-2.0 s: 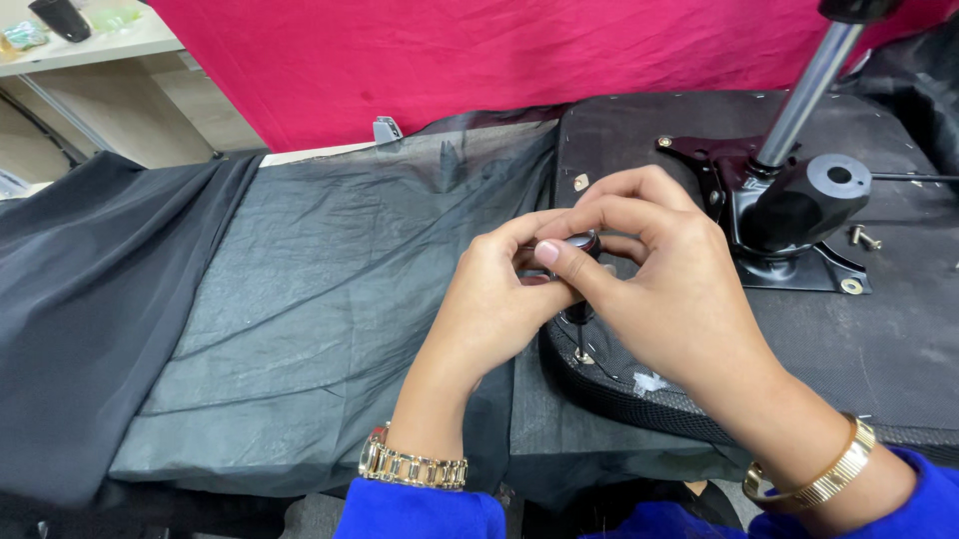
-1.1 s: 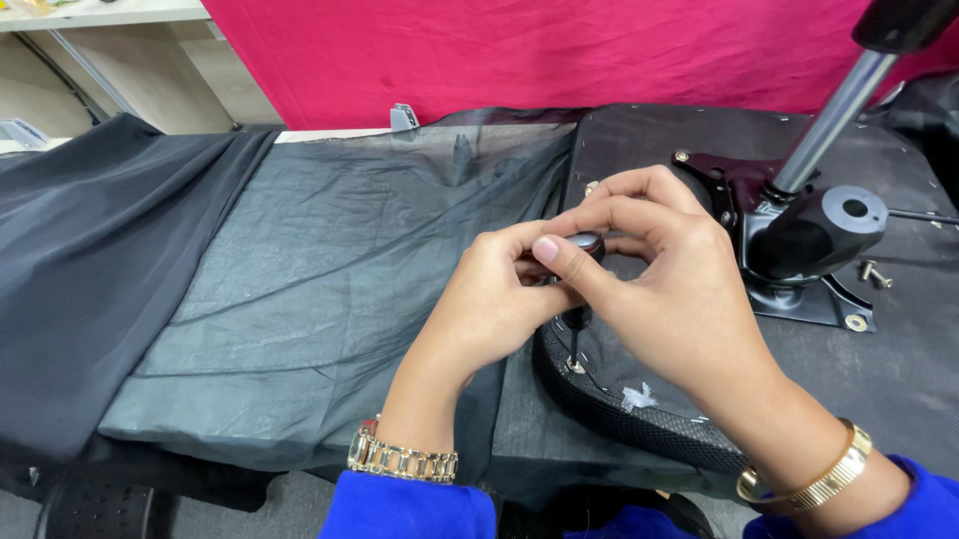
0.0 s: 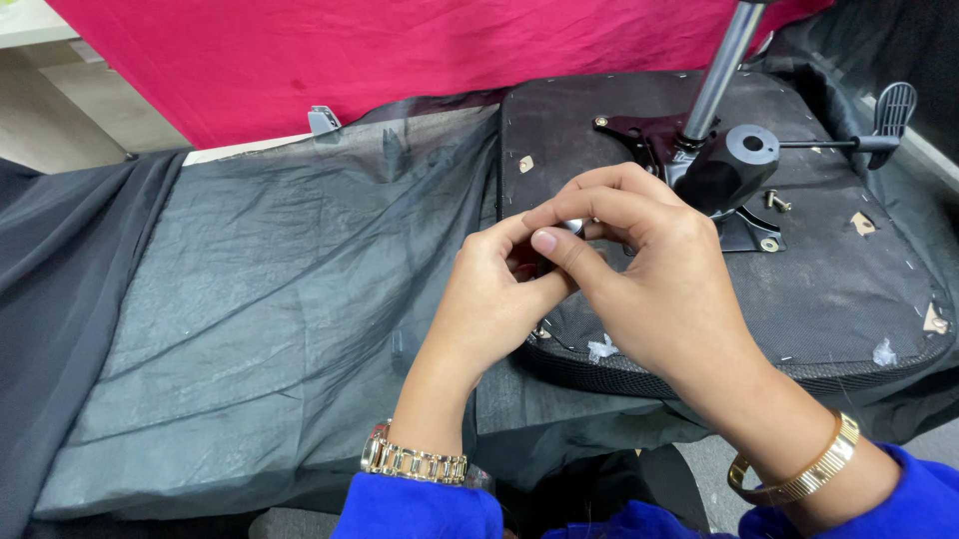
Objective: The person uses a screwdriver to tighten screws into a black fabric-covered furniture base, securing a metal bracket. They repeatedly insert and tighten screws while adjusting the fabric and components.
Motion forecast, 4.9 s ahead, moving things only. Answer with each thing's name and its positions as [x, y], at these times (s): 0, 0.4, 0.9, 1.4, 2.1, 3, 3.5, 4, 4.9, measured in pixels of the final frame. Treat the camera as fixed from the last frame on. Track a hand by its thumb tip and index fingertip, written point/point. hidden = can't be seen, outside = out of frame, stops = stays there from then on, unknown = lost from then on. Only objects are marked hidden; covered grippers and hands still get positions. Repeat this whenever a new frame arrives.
black and red screwdriver with silver cap: [560, 266] [550, 253] [559, 222] [556, 212] [544, 206] [552, 205] [548, 207] [551, 212] [542, 207]
left hand: [581, 267]/[581, 216] [577, 258]/[570, 222] [582, 242]/[559, 209] [580, 227]/[564, 194] [579, 213]/[553, 175] [581, 212]/[562, 177] [574, 215]/[554, 176] [573, 209]/[555, 174] [561, 208]/[535, 177]
right hand: [549, 240]/[542, 219] [532, 216]/[532, 191] [512, 199]/[519, 178] [517, 185]/[524, 171] [542, 165]/[546, 165] [547, 162]/[553, 168] [541, 175]/[548, 168] [532, 183]/[545, 169] [511, 152]/[525, 155]

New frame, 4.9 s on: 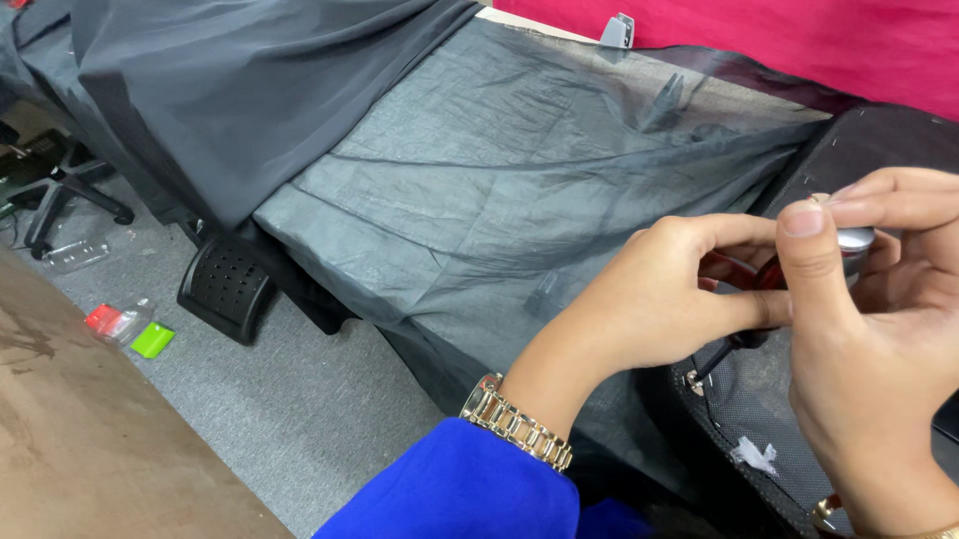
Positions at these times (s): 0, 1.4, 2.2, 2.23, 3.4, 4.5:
black and red screwdriver with silver cap: [776, 290] [763, 275] [752, 287] [747, 286] [770, 283] [743, 298]
left hand: [799, 308]/[795, 248] [796, 311]/[794, 242] [789, 312]/[792, 249] [793, 313]/[795, 251] [809, 312]/[805, 261] [779, 331]/[796, 295]
right hand: [803, 210]/[818, 224] [827, 211]/[796, 216] [779, 236]/[801, 236] [785, 239]/[804, 233] [803, 219]/[813, 203] [769, 255]/[780, 221]

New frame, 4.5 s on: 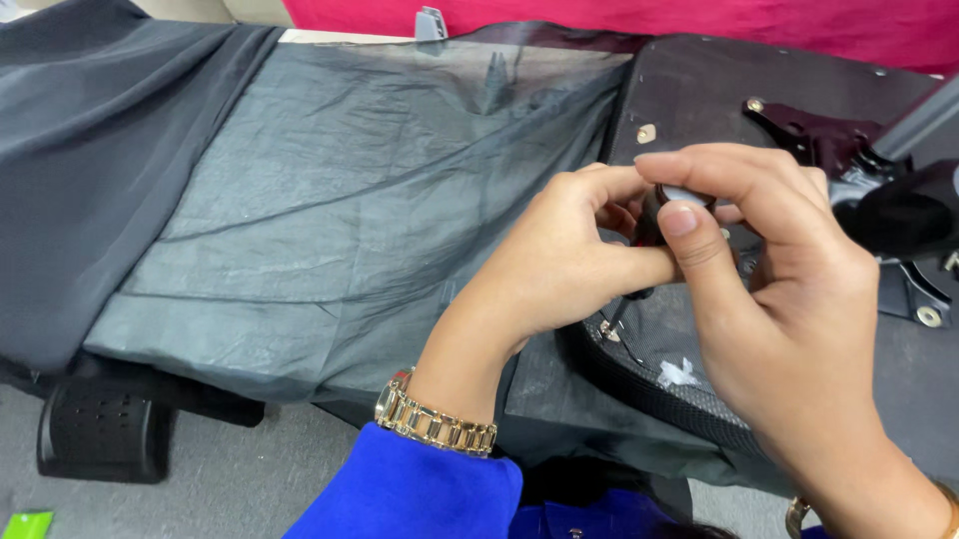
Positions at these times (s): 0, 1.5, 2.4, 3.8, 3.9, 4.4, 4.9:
black and red screwdriver with silver cap: [650, 243] [687, 251] [658, 284] [676, 239] [675, 249] [662, 275] [678, 264]
left hand: [689, 259]/[689, 220] [718, 277]/[729, 192] [696, 301]/[733, 200] [688, 259]/[686, 173] [687, 259]/[685, 179] [694, 284]/[712, 221] [710, 276]/[719, 216]
right hand: [661, 199]/[657, 164] [707, 204]/[705, 178] [679, 262]/[688, 222] [639, 207]/[652, 183] [657, 200]/[652, 176] [687, 245]/[680, 213] [710, 236]/[703, 202]

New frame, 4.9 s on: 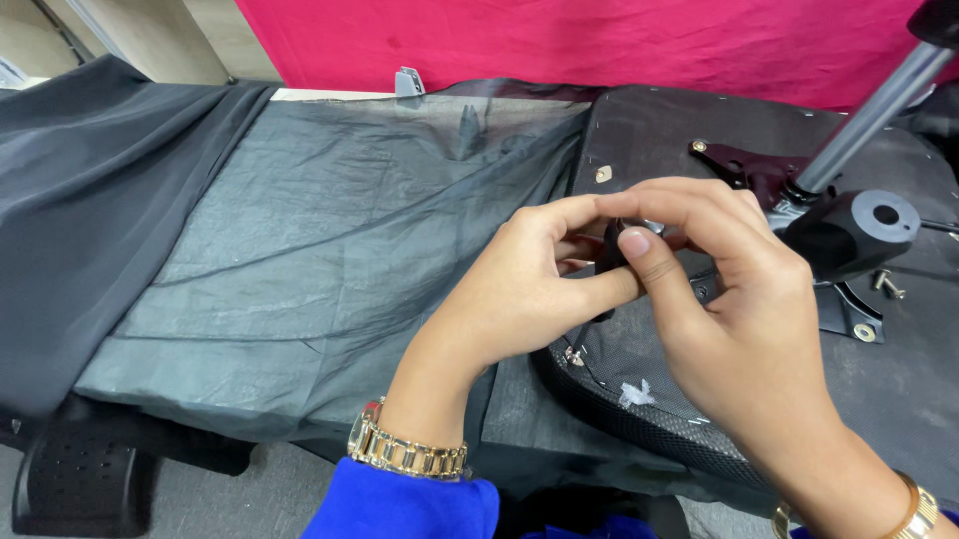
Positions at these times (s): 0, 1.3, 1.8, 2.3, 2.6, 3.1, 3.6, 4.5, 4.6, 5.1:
black and red screwdriver with silver cap: [611, 269] [615, 300] [619, 302] [620, 296] [613, 298] [609, 305] [622, 288] [603, 275] [607, 270] [622, 305]
left hand: [641, 280]/[650, 227] [623, 325]/[652, 278] [623, 322]/[658, 271] [615, 315]/[649, 273] [625, 311]/[645, 262] [634, 316]/[652, 265] [636, 300]/[656, 248] [611, 294]/[628, 253] [607, 290]/[628, 250] [643, 322]/[668, 269]
right hand: [630, 241]/[621, 212] [601, 283]/[615, 251] [603, 274]/[614, 249] [600, 270]/[612, 242] [629, 277]/[620, 249] [629, 292]/[618, 261] [641, 261]/[635, 231] [613, 244]/[579, 213] [604, 273]/[585, 238] [624, 310]/[629, 261]

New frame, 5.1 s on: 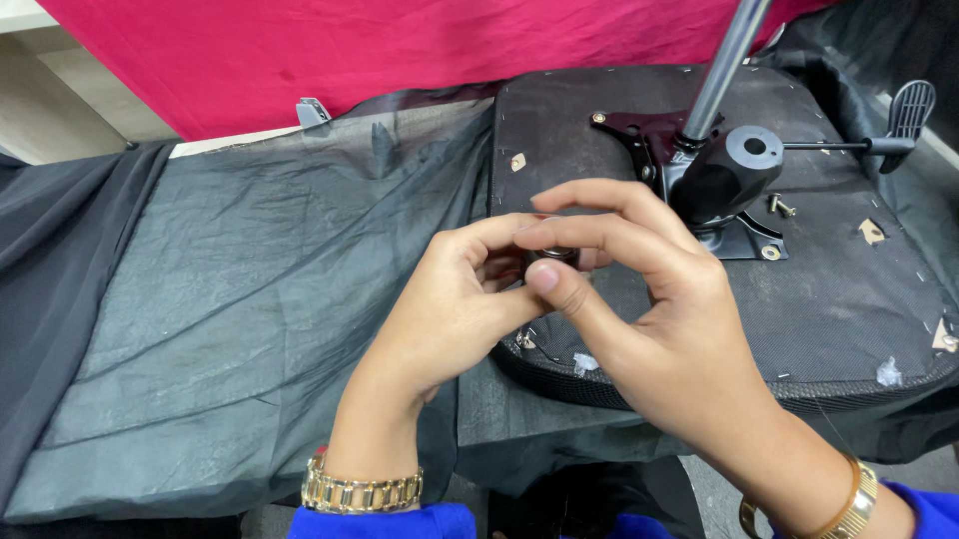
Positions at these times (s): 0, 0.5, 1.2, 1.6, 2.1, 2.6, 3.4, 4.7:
black and red screwdriver with silver cap: [542, 279] [556, 257] [545, 225] [547, 239] [550, 240] [554, 234] [545, 243] [551, 247]
left hand: [566, 289]/[578, 237] [557, 279]/[573, 220] [564, 250]/[571, 209] [569, 239]/[571, 197] [578, 249]/[582, 208] [574, 251]/[582, 215] [570, 255]/[573, 206] [562, 270]/[571, 238]
right hand: [540, 282]/[533, 237] [546, 251]/[533, 221] [541, 202]/[525, 186] [536, 210]/[533, 176] [547, 216]/[540, 189] [551, 221]/[543, 200] [537, 239]/[529, 192] [551, 229]/[524, 202]

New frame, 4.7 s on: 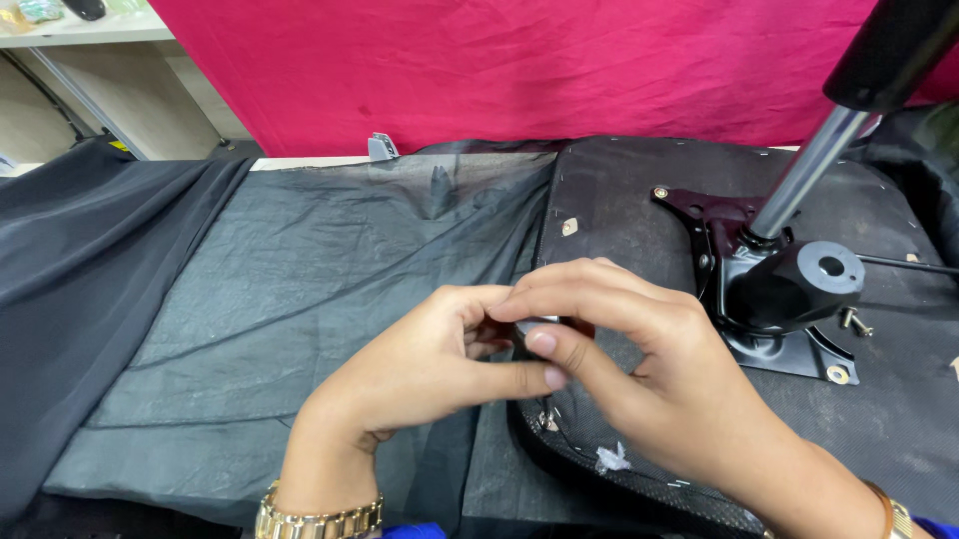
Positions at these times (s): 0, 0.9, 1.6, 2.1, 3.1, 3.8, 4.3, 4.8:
black and red screwdriver with silver cap: [539, 356] [548, 358] [535, 356] [535, 351] [536, 336] [537, 336] [534, 344] [498, 320]
left hand: [551, 380]/[570, 340] [570, 382]/[573, 313] [561, 382]/[578, 321] [570, 359]/[570, 310] [551, 350]/[554, 298] [505, 274]/[553, 257] [535, 262]/[562, 233] [509, 283]/[530, 229]
right hand: [537, 343]/[511, 309] [549, 347]/[539, 302] [546, 335]/[527, 304] [532, 325]/[526, 296] [533, 308]/[519, 288] [521, 274]/[522, 263] [560, 237]/[532, 254] [477, 336]/[479, 267]

